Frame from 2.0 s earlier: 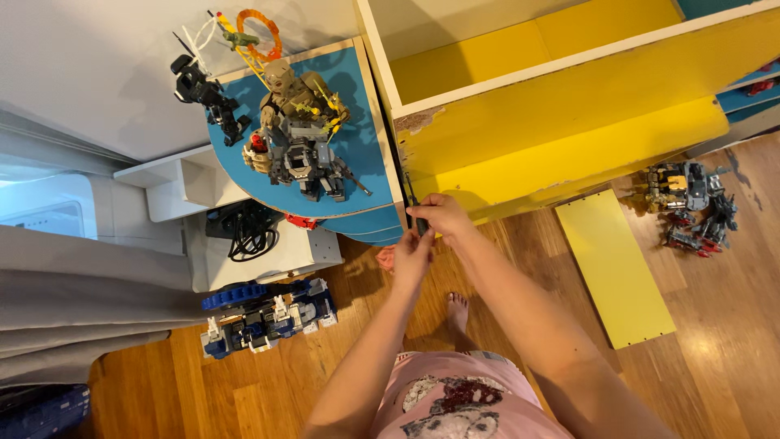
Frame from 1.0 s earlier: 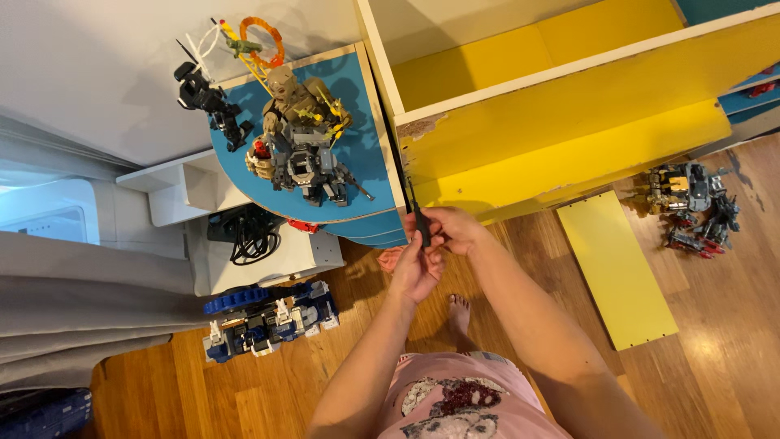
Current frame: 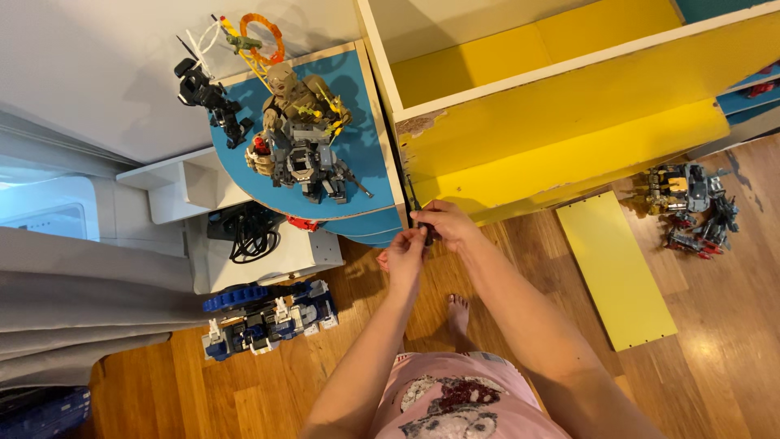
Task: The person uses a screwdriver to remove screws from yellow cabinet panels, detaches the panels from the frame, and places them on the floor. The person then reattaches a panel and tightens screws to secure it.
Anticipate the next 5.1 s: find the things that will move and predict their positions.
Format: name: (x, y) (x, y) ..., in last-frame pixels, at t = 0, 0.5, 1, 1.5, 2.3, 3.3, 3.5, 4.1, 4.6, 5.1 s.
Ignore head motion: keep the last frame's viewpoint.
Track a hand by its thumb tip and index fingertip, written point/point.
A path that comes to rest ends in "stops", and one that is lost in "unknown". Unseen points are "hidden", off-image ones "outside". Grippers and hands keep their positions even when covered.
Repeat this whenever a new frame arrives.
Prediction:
black-handled screwdriver: (419, 217) (424, 223) (424, 221) (426, 217) (428, 236) (426, 221) (424, 223) (423, 222) (423, 220) (421, 214)
right hand: (413, 211)/(421, 215) (421, 210)/(417, 216) (426, 208)/(411, 216) (419, 212)/(428, 215) (420, 180)/(414, 185) (432, 196)/(424, 204) (428, 198)/(421, 204) stops

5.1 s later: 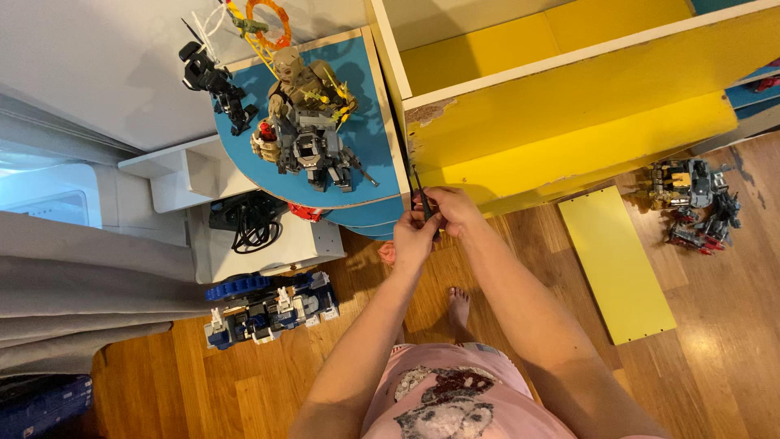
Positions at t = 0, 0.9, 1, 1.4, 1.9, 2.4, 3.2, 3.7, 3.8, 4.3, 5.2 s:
black-handled screwdriver: (424, 204) (429, 210) (425, 215) (427, 219) (427, 214) (423, 209) (418, 226) (418, 245) (416, 248) (414, 232) (398, 141)
long chipped yellow panel: (581, 91) (581, 91) (581, 91) (581, 91) (581, 91) (581, 91) (581, 91) (581, 91) (581, 91) (581, 91) (628, 106)
square yellow panel with white edge: (389, 49) (389, 49) (389, 49) (389, 49) (389, 49) (389, 49) (389, 49) (389, 49) (389, 49) (389, 49) (407, 51)
left hand: (437, 215)/(431, 220) (429, 224)/(435, 222) (422, 225)/(430, 222) (423, 215)/(436, 219) (432, 217)/(439, 224) (423, 214)/(433, 215) (429, 236)/(435, 239) (429, 248)/(434, 251) (428, 249)/(433, 253) (429, 242)/(431, 245) (414, 150)/(416, 140)
right hand: (429, 190)/(421, 196) (427, 193)/(419, 206) (424, 201)/(417, 206) (423, 195)/(418, 207) (417, 198)/(423, 203) (422, 194)/(420, 197) (420, 184)/(424, 185) (389, 187)/(397, 185) (381, 184)/(387, 181) (401, 121)/(411, 106) (437, 106)/(456, 99)

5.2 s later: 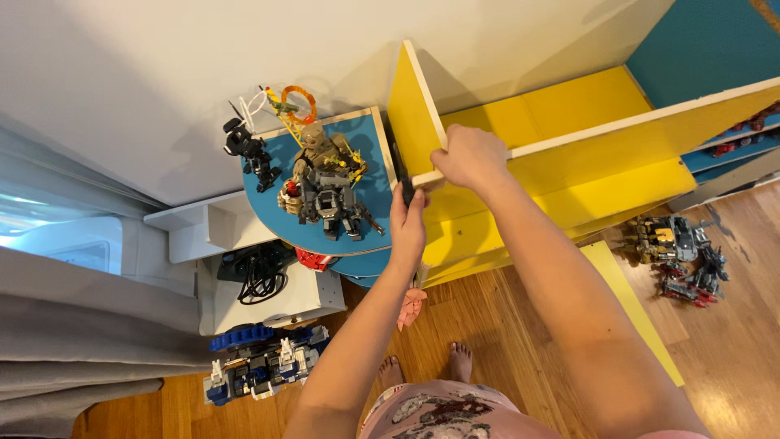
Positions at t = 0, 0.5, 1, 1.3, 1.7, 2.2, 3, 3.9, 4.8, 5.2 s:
black-handled screwdriver: (406, 183) (407, 225) (411, 227) (408, 226) (405, 232) (404, 242) (383, 284) (626, 373) (602, 326) (581, 309)
long chipped yellow panel: (597, 159) (612, 186) (616, 191) (615, 190) (611, 193) (605, 212) (583, 260) outside (666, 380) (633, 360)
square yellow panel with white edge: (414, 112) (421, 120) (422, 116) (430, 123) stops
left hand: (420, 191)/(421, 183) (420, 232)/(423, 226) (427, 232)/(430, 228) (424, 230)/(426, 227) (418, 235)/(421, 232) (419, 247)/(422, 243) (398, 291)/(402, 288) (629, 385)/(633, 385) (604, 334)/(599, 317) (585, 315)/(582, 305)
right hand: (440, 155)/(456, 150) (443, 147)/(456, 141) (443, 144)/(453, 114) (457, 172)/(472, 141) (581, 196)/(573, 192) (573, 223)/(570, 217) (539, 300)/(541, 284) outside (609, 365)/(608, 364) (584, 345)/(581, 342)

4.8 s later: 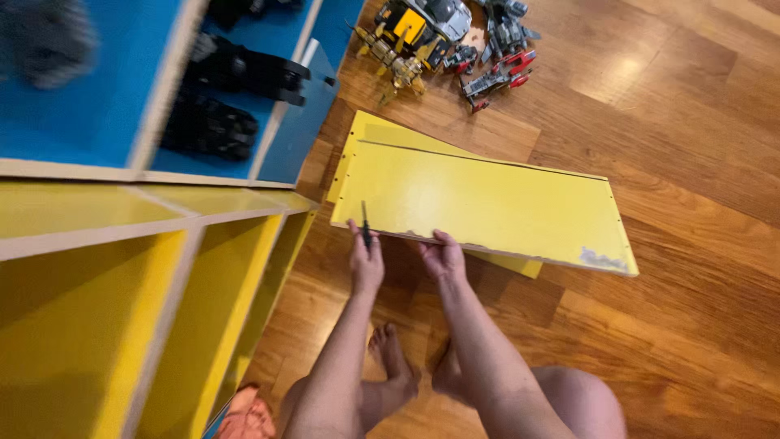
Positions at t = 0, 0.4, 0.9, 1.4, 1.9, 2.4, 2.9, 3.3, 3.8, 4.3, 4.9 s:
black-handled screwdriver: (366, 229) (356, 199) (351, 229) outside outside hidden outside (68, 293) (65, 293) outside outside
long chipped yellow panel: (481, 205) (454, 192) hidden hidden hidden hidden hidden hidden hidden hidden hidden
left hand: (374, 238)/(353, 220) (365, 202)/(354, 191) (359, 236)/(358, 237) outside outside outside outside outside outside outside outside
right hand: (437, 229)/(436, 225) (411, 216)/(405, 215) (367, 222)/(356, 226) outside outside outside outside outside outside/(2, 278) outside outside

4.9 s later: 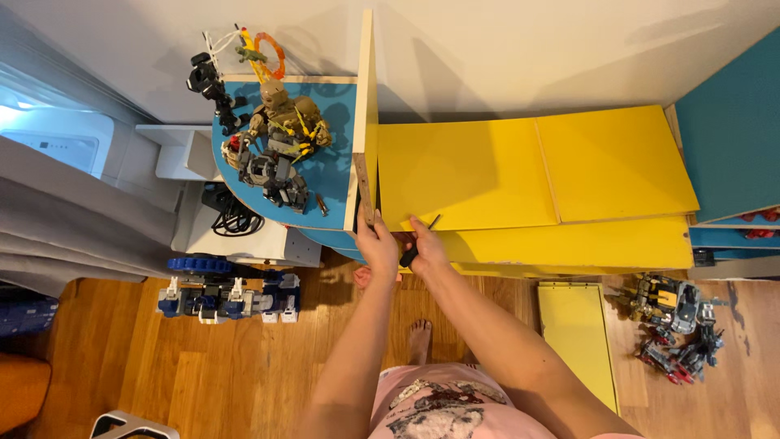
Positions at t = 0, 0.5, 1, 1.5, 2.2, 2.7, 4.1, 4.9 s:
black-handled screwdriver: (414, 248) (416, 250) (416, 252) (426, 260) (428, 268) (501, 279) (540, 239) (572, 243)
square yellow panel with white edge: (367, 122) (353, 120) (372, 124) (376, 132) (402, 128) (486, 146) (521, 149) (520, 150)
small square yellow panel: (613, 165) (613, 165) (613, 165) (613, 165) (613, 165) (613, 165) (625, 175) (639, 178)
long thin yellow panel: (518, 172) (518, 172) (517, 171) (517, 173) (523, 177) (502, 188) stops
left hand: (378, 214)/(368, 200) (378, 201)/(368, 193) (376, 216)/(358, 184) (377, 226)/(361, 193) (384, 232)/(375, 192) (444, 232)/(437, 206) (483, 225)/(480, 217) (482, 224)/(479, 219)
right hand: (414, 217)/(407, 216) (412, 218)/(407, 219) (413, 223)/(409, 221) (423, 227)/(418, 227) (426, 236)/(422, 237) (503, 248)/(503, 243) (566, 208)/(559, 211) (596, 206)/(590, 215)

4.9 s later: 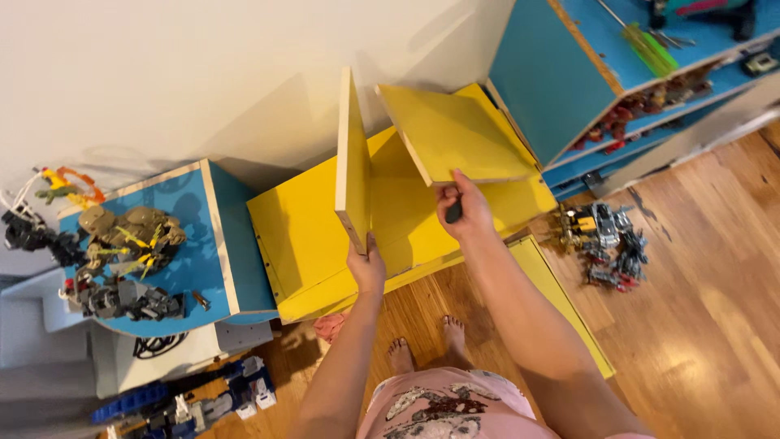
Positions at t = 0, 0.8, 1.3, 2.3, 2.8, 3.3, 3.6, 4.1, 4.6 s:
black-handled screwdriver: (455, 210) (639, 413) (556, 364) (500, 345) (509, 364) (454, 311) (443, 267) (433, 239) (447, 277)
square yellow panel with white edge: (353, 161) (608, 284) (540, 305) (507, 277) (529, 290) stops
small square yellow panel: (457, 137) (691, 353) (600, 349) (556, 309) stops
long thin yellow panel: (390, 195) (390, 195) (390, 195) (390, 195) (390, 195) (390, 195) (423, 204) (432, 185) (452, 207)
left hand: (371, 235)/(368, 230) (559, 348)/(550, 346) (535, 333)/(529, 338) (500, 316)/(492, 315) (490, 319)/(490, 318) (377, 303)/(383, 292) (351, 290)/(361, 289) (359, 270)/(363, 263) (368, 262)/(375, 254)
right hand: (456, 170)/(455, 180) (666, 381)/(649, 367) (567, 346)/(563, 350) (502, 324)/(497, 329) (503, 334)/(495, 339) (447, 284)/(438, 280) (449, 242)/(446, 248) (432, 210)/(430, 210) (442, 250)/(443, 246)

